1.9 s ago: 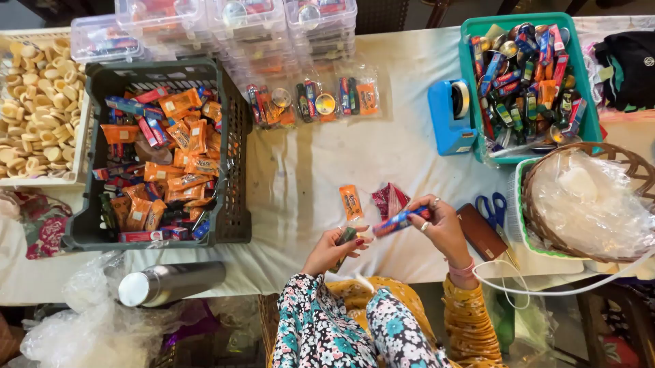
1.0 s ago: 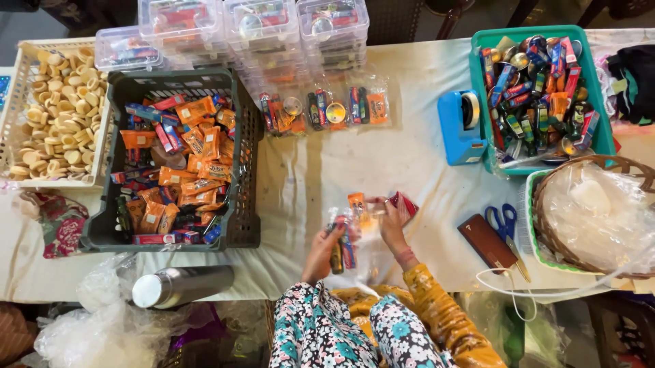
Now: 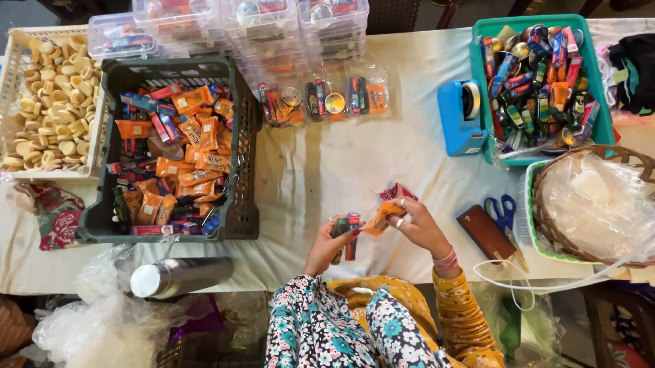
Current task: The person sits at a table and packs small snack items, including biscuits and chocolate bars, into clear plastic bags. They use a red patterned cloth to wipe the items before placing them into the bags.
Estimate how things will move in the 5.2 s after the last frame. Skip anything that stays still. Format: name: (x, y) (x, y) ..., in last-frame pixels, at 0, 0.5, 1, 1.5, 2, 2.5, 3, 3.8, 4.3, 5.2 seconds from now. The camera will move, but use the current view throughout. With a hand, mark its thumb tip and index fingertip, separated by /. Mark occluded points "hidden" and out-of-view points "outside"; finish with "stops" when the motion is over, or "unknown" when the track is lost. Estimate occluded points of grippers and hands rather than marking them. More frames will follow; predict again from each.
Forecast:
clear plastic bag with small green bottle: (353, 237) (362, 231) (371, 213) (364, 217) (360, 207) (351, 206) (351, 210) (361, 210) (352, 171) (324, 95)
blue and red slim box: (352, 236) (360, 231) (362, 212) (354, 214) (355, 213) (346, 212) (346, 214) (356, 213) (349, 173) (320, 97)
orange packet: (383, 218) (378, 236) (379, 213) (372, 219) (372, 217) (363, 218) (360, 221) (371, 218) (363, 175) (333, 99)
left hand: (355, 232)/(356, 221) (358, 223)/(361, 211) (354, 207)/(366, 206) (343, 209)/(355, 212) (342, 210)/(351, 202) (336, 210)/(348, 197) (347, 221)/(351, 201) (349, 222)/(352, 206) (341, 195)/(337, 174) (309, 189)/(304, 180)
right hand: (393, 217)/(385, 206) (386, 212)/(386, 204) (386, 218)/(381, 213) (379, 224)/(378, 219) (384, 222)/(382, 212) (380, 230)/(378, 223) (373, 239)/(379, 232) (382, 226)/(380, 213) (375, 181)/(372, 174) (372, 168)/(371, 163)

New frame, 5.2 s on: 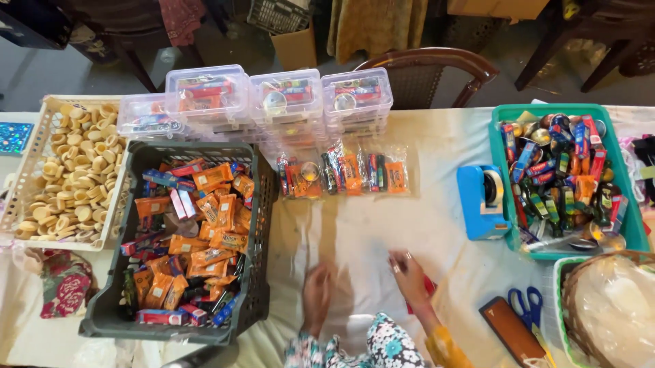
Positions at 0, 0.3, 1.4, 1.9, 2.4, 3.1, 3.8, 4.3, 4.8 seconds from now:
left hand: (326, 276)/(321, 266) (282, 350)/(282, 341) (280, 263)/(255, 257) (277, 257)/(254, 250) (268, 259)/(248, 252) (274, 255)/(250, 248) (277, 256)/(254, 249) (268, 264)/(241, 255) (274, 259)/(250, 253)
right hand: (393, 258)/(392, 252) (430, 320)/(429, 314) (562, 242)/(569, 238) (549, 205)/(558, 198) (551, 193)/(558, 178) (582, 210)/(611, 212) (581, 232)/(591, 233) (567, 236)/(593, 233) (576, 220)/(607, 221)

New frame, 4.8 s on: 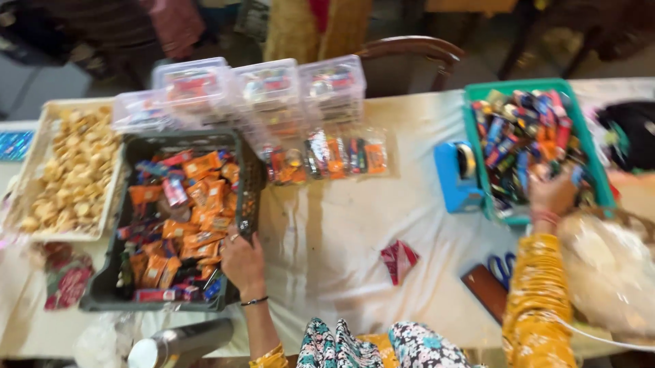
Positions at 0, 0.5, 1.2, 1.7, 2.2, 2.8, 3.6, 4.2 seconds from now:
red patterned cloth: (399, 260) (399, 260) (401, 256) (367, 246) (363, 260) (393, 257) (415, 253) (402, 253)
blue and red slim box: hidden hidden (366, 255) (366, 248) (366, 240) (376, 282) (399, 283) (357, 253)
small dark green bottle: hidden (364, 252) (339, 288) stops
small round metal tin: hidden (349, 250) (333, 263) stops
left hand: (254, 233)/(231, 228) (263, 229)/(237, 221) (372, 284)/(371, 256) (358, 267)/(368, 251) (360, 275)/(363, 262) (381, 289)/(376, 273) (392, 297)/(389, 302) (359, 276)/(364, 279)
right hand: (531, 170)/(558, 167) (348, 256)/(359, 247) (402, 275)/(391, 255) (365, 276)/(367, 248) (375, 268)/(378, 254) (399, 256)/(386, 252) (424, 251)/(410, 262) (421, 254)/(421, 248)

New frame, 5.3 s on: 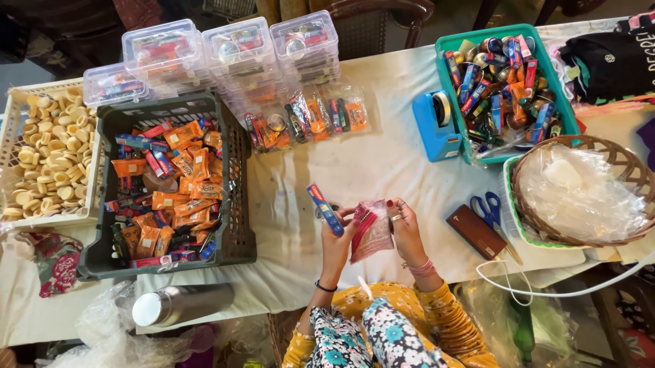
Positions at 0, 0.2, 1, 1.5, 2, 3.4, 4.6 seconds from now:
red patterned cloth: (372, 229) (382, 218) (386, 229) (369, 221) (355, 228) (390, 205) (397, 196)
blue and red slim box: (325, 210) (339, 212) (369, 236) (317, 227) (325, 215) (387, 223) (388, 216)
left hand: (355, 221)/(344, 219) (372, 232)/(357, 224) (382, 238)/(376, 229) (347, 237)/(336, 228) (351, 232)/(347, 216) (379, 239)/(384, 251) (370, 221)/(382, 244)
right hand: (391, 204)/(385, 210) (407, 200)/(397, 205) (400, 217)/(393, 224) (381, 223)/(376, 213) (365, 223)/(356, 215) (398, 193)/(389, 192) (407, 184)/(391, 182)

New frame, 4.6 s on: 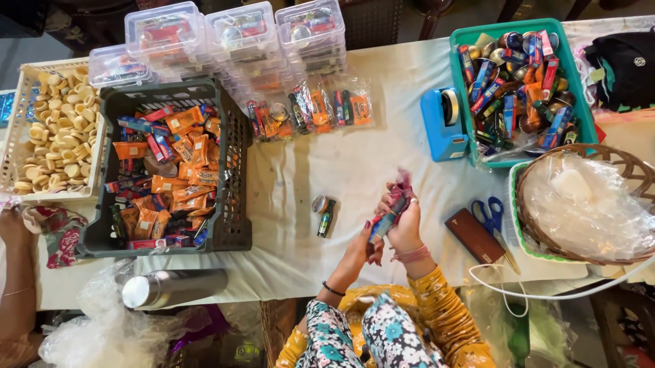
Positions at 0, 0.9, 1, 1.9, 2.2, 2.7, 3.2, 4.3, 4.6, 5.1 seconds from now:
red patterned cloth: (396, 201) (386, 198) (382, 199) (357, 216) (367, 216) (385, 210) (391, 206) (386, 210) (379, 209) (370, 199)
blue and red slim box: (386, 221) (383, 217) (377, 207) (366, 191) (367, 209) (377, 222) (384, 216) (382, 223) (375, 213) (365, 193)
left hand: (367, 225)/(377, 248) (373, 237)/(377, 253) (369, 227)/(375, 244) (350, 213)/(363, 232) (362, 227)/(370, 251) (363, 240)/(371, 258) (370, 232)/(374, 242) (366, 231)/(377, 253) (360, 216)/(369, 240) (371, 221)/(369, 235)
right hand: (407, 189)/(390, 187) (395, 186)/(377, 185) (387, 191)/(368, 191) (366, 212)/(358, 205) (381, 196)/(366, 195) (393, 190)/(380, 186) (403, 191)/(390, 186) (399, 189)/(383, 184) (390, 198)/(378, 193) (380, 198)/(359, 204)

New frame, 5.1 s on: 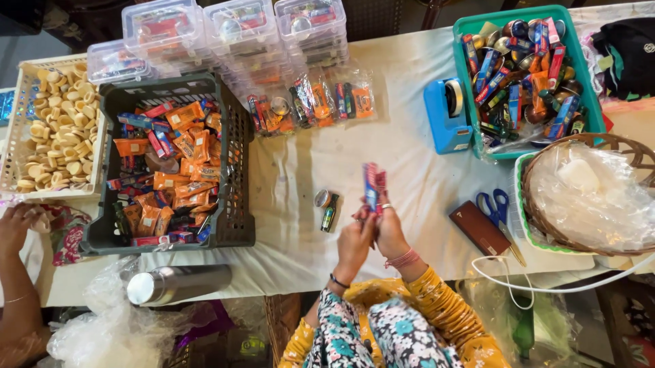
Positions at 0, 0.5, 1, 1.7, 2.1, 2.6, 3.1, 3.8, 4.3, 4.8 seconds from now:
red patterned cloth: (376, 194) (372, 197) (383, 202) (382, 204) (373, 195) (397, 193) (368, 208) (438, 194) (376, 187) (368, 196)
blue and red slim box: (370, 188) (352, 206) (378, 194) (376, 199) (377, 199) (384, 217) (366, 179) (420, 184) stops
small round metal tin: (323, 198) (323, 198) (323, 198) (323, 198) (323, 198) (323, 198) (323, 198) (326, 199) (341, 200) (363, 202)
left hand: (376, 217)/(374, 230) (341, 205)/(334, 189) (382, 227)/(369, 206) (375, 226)/(365, 207) (377, 226)/(368, 206) (380, 236)/(374, 217) (364, 204)/(337, 198) (336, 206)/(326, 190) (366, 212)/(369, 199) (362, 212)/(360, 196)
right hand: (385, 193)/(364, 199) (376, 201)/(371, 209) (386, 193)/(369, 195) (398, 195)/(402, 182) (393, 193)/(378, 186) (410, 182)/(392, 180) (374, 200)/(361, 197) (439, 193)/(440, 181) (373, 201)/(369, 183) (370, 207)/(369, 188)

